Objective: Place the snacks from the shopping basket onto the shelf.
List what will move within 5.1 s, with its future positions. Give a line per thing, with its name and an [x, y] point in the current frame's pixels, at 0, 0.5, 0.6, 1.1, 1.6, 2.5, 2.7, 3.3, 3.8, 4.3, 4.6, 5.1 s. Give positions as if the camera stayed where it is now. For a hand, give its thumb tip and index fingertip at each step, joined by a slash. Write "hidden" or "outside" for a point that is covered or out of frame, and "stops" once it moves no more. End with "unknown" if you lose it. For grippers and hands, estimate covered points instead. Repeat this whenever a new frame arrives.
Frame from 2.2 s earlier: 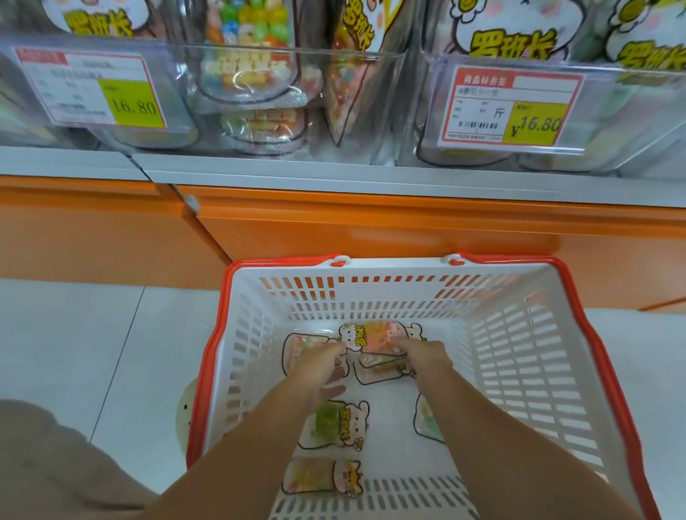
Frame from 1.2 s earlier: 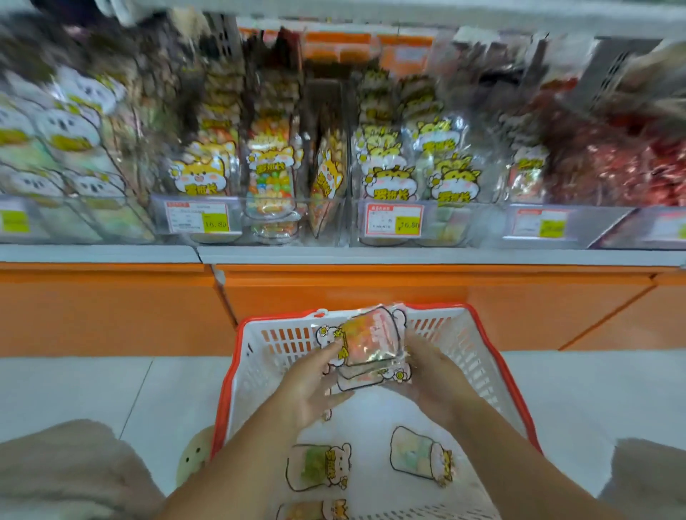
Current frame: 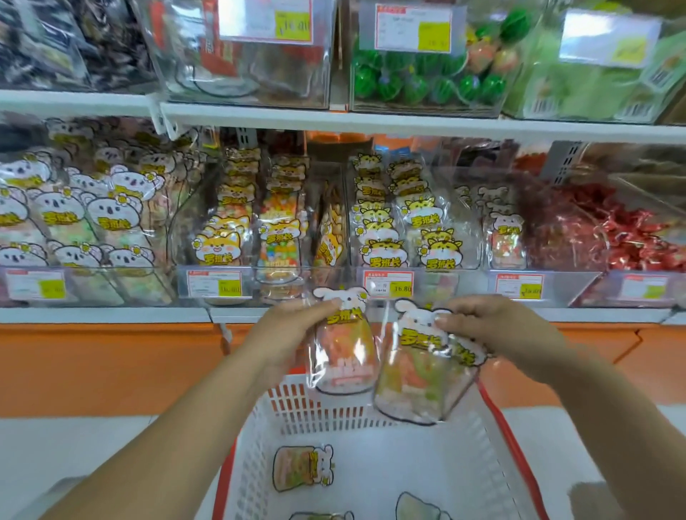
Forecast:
rabbit pouch of orange-pink gummies: [343, 343] [323, 362] [305, 356] [333, 372] [369, 316] [425, 203] [435, 206] [516, 195] [483, 264] [485, 274] stops
rabbit pouch of pink and green gummies: [415, 362] [363, 359] [344, 348] [358, 365] [403, 313] hidden hidden hidden hidden hidden hidden hidden
rabbit pouch of yellow-green gummies: [459, 368] [421, 356] [423, 346] [388, 368] [435, 333] [470, 245] [469, 250] hidden hidden hidden hidden hidden
tiger pouch of pastel marshmallows: [420, 509] [420, 509] [420, 509] [420, 509] [420, 509] [420, 509] [420, 509] [420, 509] [420, 509] [420, 509] [420, 509] outside
left hand: [347, 304]/[343, 313] [353, 351]/[336, 344] [341, 343]/[322, 337] [369, 352]/[377, 355] [415, 332]/[400, 310] [456, 178]/[431, 196] [456, 187]/[442, 198] [518, 166]/[495, 161] [419, 289]/[432, 285] [338, 421]/[336, 418] [327, 464]/[329, 467] [310, 486]/[313, 484]
right hand: [431, 318]/[430, 328] [425, 328]/[409, 301] [436, 327]/[427, 278] [382, 334]/[391, 321] [431, 324]/[417, 308] [476, 243]/[485, 227] [481, 259]/[486, 228] [526, 197]/[517, 191] [488, 264]/[508, 267] [457, 398]/[449, 401] [423, 501]/[425, 495] outside/[415, 519]

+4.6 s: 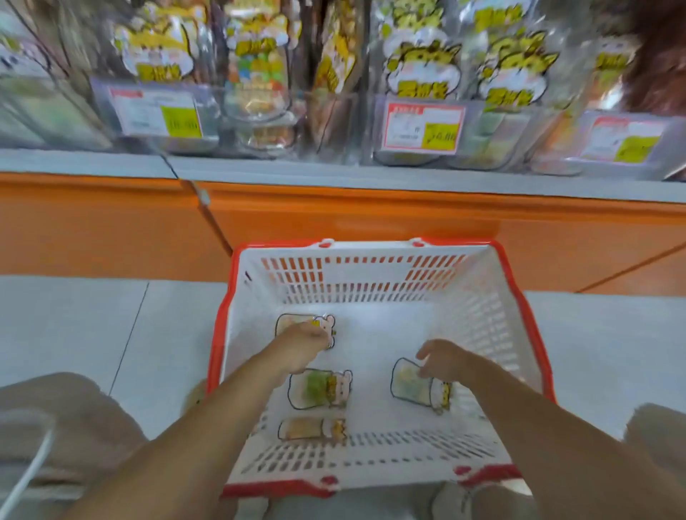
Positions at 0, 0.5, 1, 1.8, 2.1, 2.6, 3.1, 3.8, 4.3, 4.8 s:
tiger pouch of pastel marshmallows: [419, 385] [401, 381] [345, 329] [398, 259] [458, 113] outside outside [432, 8] [429, 30] [428, 36]
left hand: [327, 336]/[329, 338] [310, 351]/[313, 348] [339, 338]/[339, 322] [379, 257]/[387, 240] [408, 139]/[417, 107] outside outside [421, 1]/outside outside/[390, 24] outside
right hand: [421, 369]/[423, 363] [398, 389]/[410, 380] [377, 332]/[356, 310] [405, 257]/[400, 246] [463, 142]/[464, 126] outside outside [445, 17]/[458, 29] outside outside

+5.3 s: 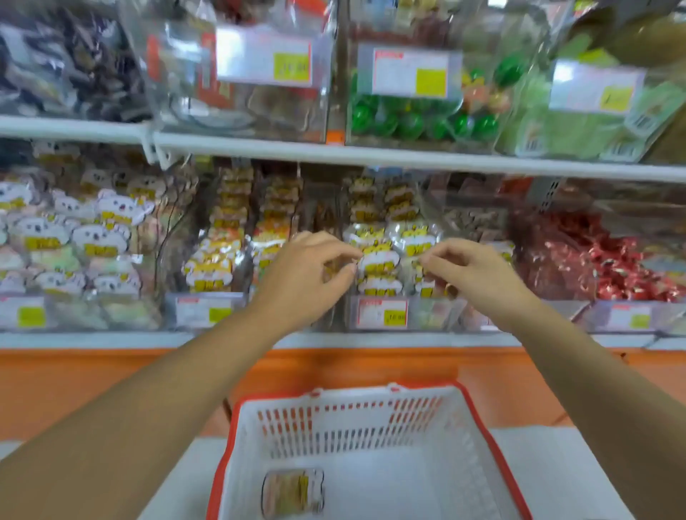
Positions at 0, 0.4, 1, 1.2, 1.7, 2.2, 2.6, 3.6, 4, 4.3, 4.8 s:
rabbit pouch of green gummies: outside outside outside outside [275, 459] [275, 460] [294, 468] [279, 462] [274, 450] [286, 434] [331, 371]
rabbit pouch of multicolored gummies: [293, 492] [293, 492] [293, 492] [293, 492] [293, 492] [307, 489] [350, 495] [307, 484] [306, 469] [317, 451] [363, 380]
fox pouch of colorful gummies: hidden outside outside outside outside outside outside outside outside [378, 459] [432, 393]
left hand: [350, 273]/[360, 266] [288, 468]/[291, 458] outside/[284, 516] outside/[306, 500] [278, 461]/[273, 462] [276, 468]/[275, 461] [298, 466]/[295, 459] [308, 490]/[291, 474] [304, 473]/[287, 461] [316, 454]/[300, 435] [359, 376]/[350, 370]
right hand: [418, 271]/[417, 280] [335, 507]/[339, 502] outside outside/[329, 511] [337, 473]/[338, 481] [319, 475]/[318, 474] [355, 458]/[352, 462] outside outside [388, 430]/[389, 428] [438, 358]/[435, 364]

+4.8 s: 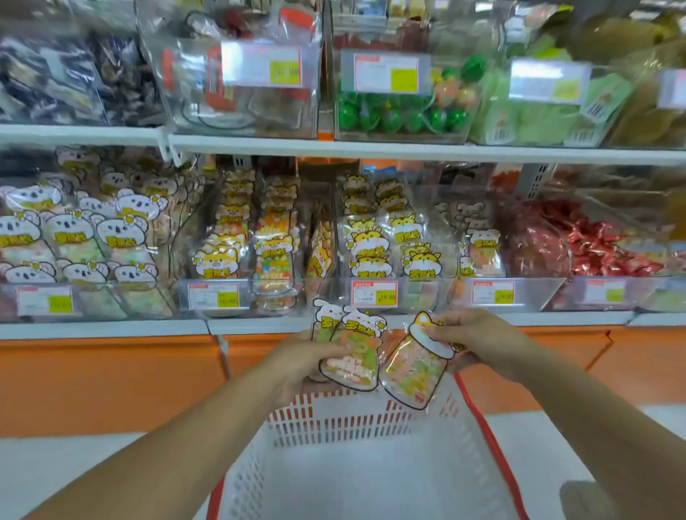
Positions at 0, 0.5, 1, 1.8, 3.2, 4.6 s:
rabbit pouch of green gummies: [324, 332] [307, 317] [304, 300] [311, 302] [116, 268] [126, 266]
rabbit pouch of multicolored gummies: [356, 350] [341, 339] [339, 312] [333, 316] [120, 246] [124, 246]
fox pouch of colorful gummies: [419, 361] [423, 344] [407, 324] [378, 324] [272, 258] [269, 271]
left hand: [353, 349]/[345, 345] [334, 347]/[329, 335] [337, 319]/[324, 298] [343, 318]/[347, 315] [163, 269]/[156, 262] [178, 264]/[165, 257]
right hand: [423, 330]/[422, 336] [429, 311]/[430, 320] [422, 297]/[410, 278] [384, 295]/[396, 295] [263, 259]/[304, 233] [276, 249]/[289, 244]

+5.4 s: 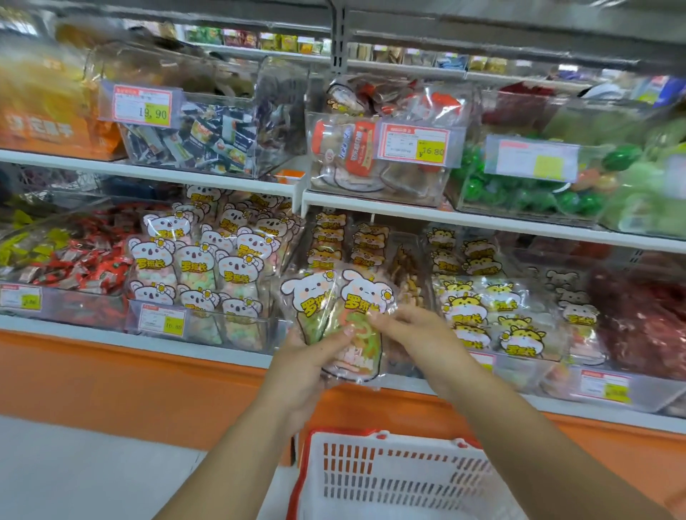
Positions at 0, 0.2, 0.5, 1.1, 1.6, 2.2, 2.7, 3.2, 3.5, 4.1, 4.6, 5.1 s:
rabbit pouch of green gummies: [310, 311] [350, 332] [387, 348] [461, 366] [609, 315] [582, 316] [580, 315] [580, 315] [580, 315] [580, 315] [580, 315] hidden
rabbit pouch of multicolored gummies: [359, 325] [413, 339] [473, 363] [520, 383] [674, 320] [599, 346] [602, 355] [599, 357] [610, 355] [632, 348] stops
left hand: [349, 320]/[345, 315] [349, 314]/[369, 321] [393, 327]/[403, 337] [529, 409]/[501, 372] [611, 313]/[594, 283] [575, 311]/[574, 286] [559, 349]/[556, 341] [559, 352]/[550, 343] [619, 350]/[590, 332] [532, 332]/[532, 308] [600, 297]/[586, 267] [553, 288]/[538, 264]
right hand: [374, 311]/[377, 321] [429, 325]/[431, 327] [485, 346]/[494, 357] [524, 357]/[513, 349] [646, 318]/[666, 320] [605, 353]/[617, 312] [609, 365]/[579, 317] [592, 365]/[566, 319] [598, 341]/[583, 308] [625, 346]/[596, 334] [610, 327]/[598, 305] [547, 327]/[558, 298]

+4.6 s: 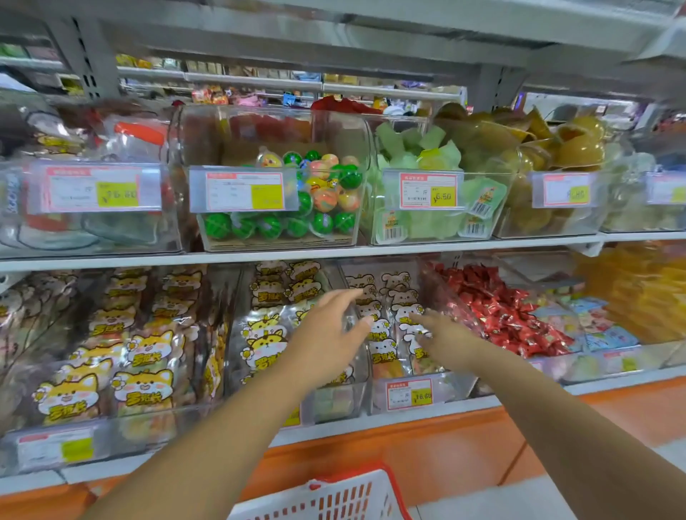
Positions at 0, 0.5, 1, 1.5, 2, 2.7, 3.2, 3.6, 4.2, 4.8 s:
left hand: [374, 313]/[368, 282] [365, 300]/[355, 277] [361, 302]/[353, 281] [322, 293]/[317, 274] [273, 340]/[273, 306] [271, 341]/[278, 313] [275, 307]/[274, 290] [275, 306]/[277, 296] [270, 301]/[274, 294] [293, 295]/[288, 312]
right hand: [414, 330]/[408, 308] [379, 336]/[390, 301] [366, 312]/[369, 289] [392, 299]/[383, 284] [312, 334]/[303, 303] [311, 344]/[317, 342] [304, 291]/[324, 275] [315, 292]/[349, 268] [307, 286]/[301, 273] [316, 300]/[318, 275]

